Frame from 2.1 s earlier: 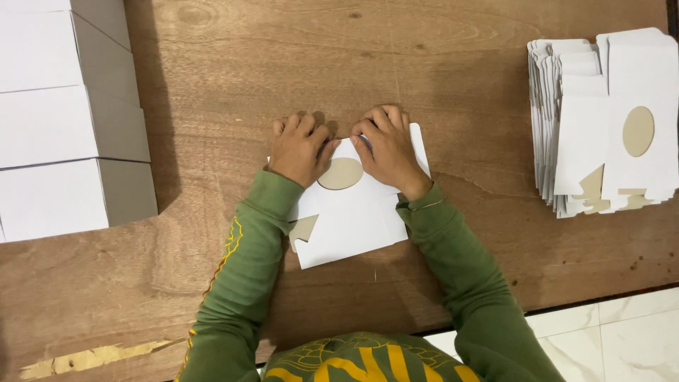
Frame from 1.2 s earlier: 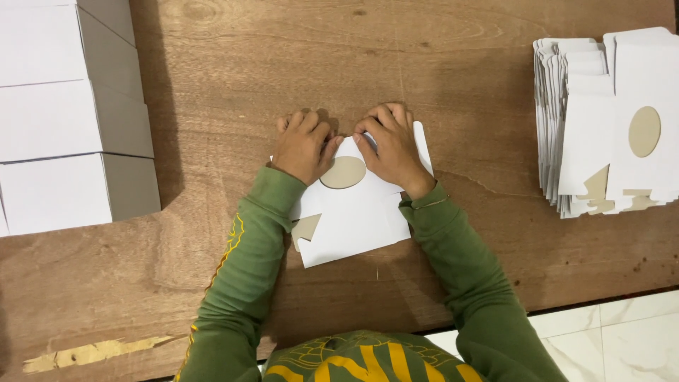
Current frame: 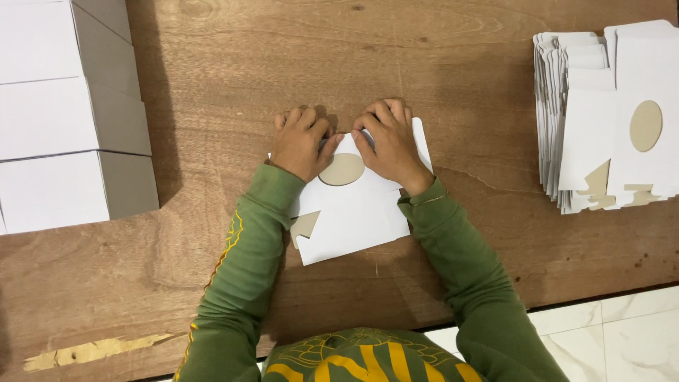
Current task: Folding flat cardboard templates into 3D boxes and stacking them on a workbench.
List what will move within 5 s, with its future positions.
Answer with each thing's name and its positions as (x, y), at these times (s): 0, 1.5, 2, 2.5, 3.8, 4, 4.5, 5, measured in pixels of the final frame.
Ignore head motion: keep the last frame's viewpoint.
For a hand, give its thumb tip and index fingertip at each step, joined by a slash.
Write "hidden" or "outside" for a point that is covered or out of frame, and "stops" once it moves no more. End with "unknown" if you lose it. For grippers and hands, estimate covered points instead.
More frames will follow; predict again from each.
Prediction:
left hand: (339, 138)/(326, 140) (346, 139)/(338, 141) (346, 138)/(340, 140) (339, 141)/(332, 141) (335, 137)/(326, 138) stops

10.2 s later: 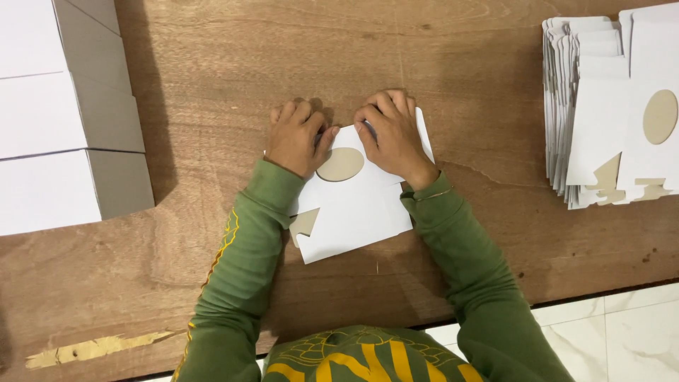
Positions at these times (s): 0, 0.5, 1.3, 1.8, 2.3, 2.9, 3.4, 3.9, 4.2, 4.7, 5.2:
white cardboard box template with oval window: (349, 186) (349, 185) (344, 179) (344, 179) (347, 173) (333, 83) (350, 149) (361, 179) (355, 180) (352, 184) (350, 186)
left hand: (336, 130)/(322, 134) (342, 133)/(319, 132) (335, 130)/(313, 130) (342, 130)/(331, 128) (327, 122)/(318, 123) (260, 94)/(265, 99) (254, 85)/(253, 94) (344, 133)/(338, 105) (340, 129)/(335, 120) (338, 126)/(335, 127) (338, 128)/(336, 129)
right hand: (358, 124)/(359, 128) (358, 124)/(359, 128) (361, 117)/(361, 120) (353, 119)/(358, 125) (361, 112)/(365, 118) (392, 87)/(407, 62) (395, 104)/(385, 81) (368, 120)/(345, 115) (351, 124)/(344, 118) (344, 124)/(343, 122) (343, 126)/(344, 126)

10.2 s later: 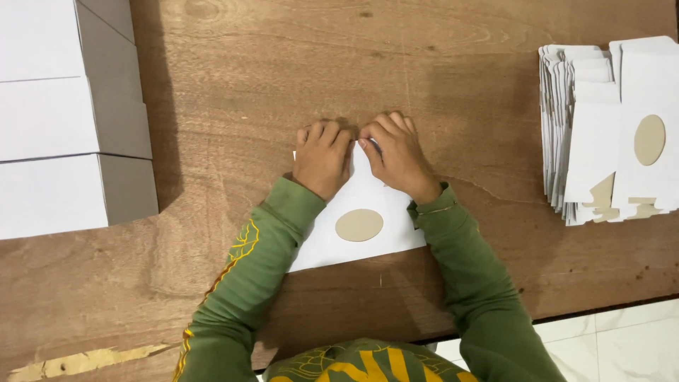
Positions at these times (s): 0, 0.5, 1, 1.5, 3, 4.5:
left hand: (353, 143)/(351, 143) (354, 144)/(350, 147) (356, 144)/(352, 142) (355, 145)/(352, 143) (357, 148)/(353, 143) (314, 114)/(307, 124)

